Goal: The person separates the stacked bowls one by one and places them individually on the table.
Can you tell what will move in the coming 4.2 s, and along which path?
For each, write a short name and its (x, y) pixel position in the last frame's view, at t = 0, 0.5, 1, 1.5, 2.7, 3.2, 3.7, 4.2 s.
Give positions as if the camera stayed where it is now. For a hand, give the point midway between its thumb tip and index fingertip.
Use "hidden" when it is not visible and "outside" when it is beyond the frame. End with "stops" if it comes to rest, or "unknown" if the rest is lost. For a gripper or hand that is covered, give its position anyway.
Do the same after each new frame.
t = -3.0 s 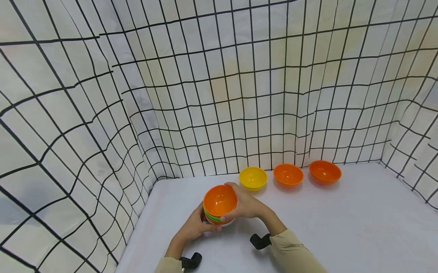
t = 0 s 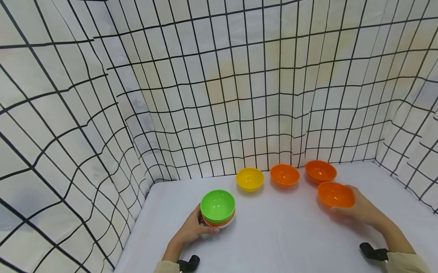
right hand: (329, 195) (333, 194) (333, 193) (334, 193) (242, 202) (215, 205) (211, 203) (210, 204)

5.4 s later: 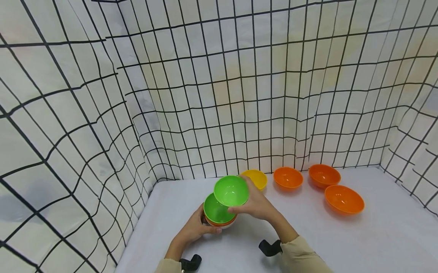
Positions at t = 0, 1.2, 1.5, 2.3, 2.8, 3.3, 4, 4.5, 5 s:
green plastic bowl: (231, 191) (256, 181) (272, 184) (295, 202) (298, 203) stops
right hand: (223, 191) (248, 180) (263, 183) (287, 202) (291, 202) (292, 201) stops

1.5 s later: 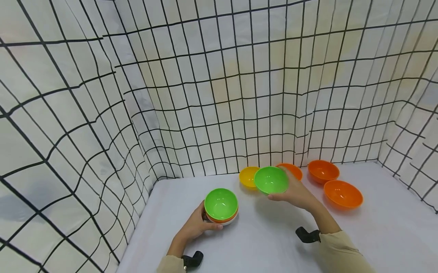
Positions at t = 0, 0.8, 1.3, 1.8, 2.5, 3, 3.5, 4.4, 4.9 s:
green plastic bowl: (271, 180) (294, 198) (297, 199) stops
right hand: (263, 180) (287, 198) (291, 198) (292, 197) (292, 197) (292, 197) (291, 195) (263, 192) (231, 201)

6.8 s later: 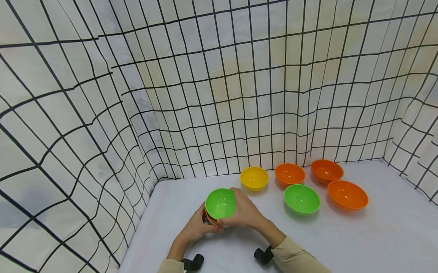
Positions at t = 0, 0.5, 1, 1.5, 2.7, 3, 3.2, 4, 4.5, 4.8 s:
green plastic bowl: (221, 204) (228, 193) (240, 192) (249, 199) (256, 206) stops
right hand: (213, 205) (220, 193) (233, 190) (243, 198) (249, 203) stops

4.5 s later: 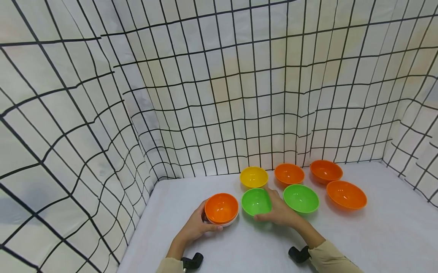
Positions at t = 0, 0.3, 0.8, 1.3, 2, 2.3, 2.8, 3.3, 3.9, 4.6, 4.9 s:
orange plastic bowl: (222, 209) (222, 209) (222, 209) (222, 209) (221, 210) (220, 210) (220, 210) (223, 201) (228, 196) (225, 202) (225, 204)
white plastic bowl: (227, 224) (227, 224) (228, 224) (228, 225) hidden hidden hidden (217, 217) (215, 211) (214, 188) (217, 184)
left hand: (212, 210) (211, 210) (212, 210) (211, 210) (211, 212) (212, 212) (211, 212) (211, 211) (209, 207) (204, 191) (203, 188)
right hand: (250, 199) (250, 199) (249, 200) (237, 204) (216, 207) (214, 208) (213, 209) (218, 199) (222, 195) (220, 200) (218, 203)

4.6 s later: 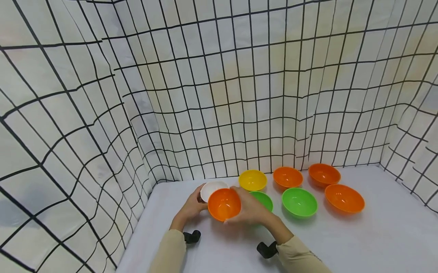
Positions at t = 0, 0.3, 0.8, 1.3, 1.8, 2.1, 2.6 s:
orange plastic bowl: (224, 205) (224, 207) (221, 213) (220, 213) (218, 210) stops
white plastic bowl: (213, 191) (215, 187) (216, 186) (217, 185) stops
right hand: (219, 203) (217, 206) (214, 211) (214, 210) (212, 208) stops

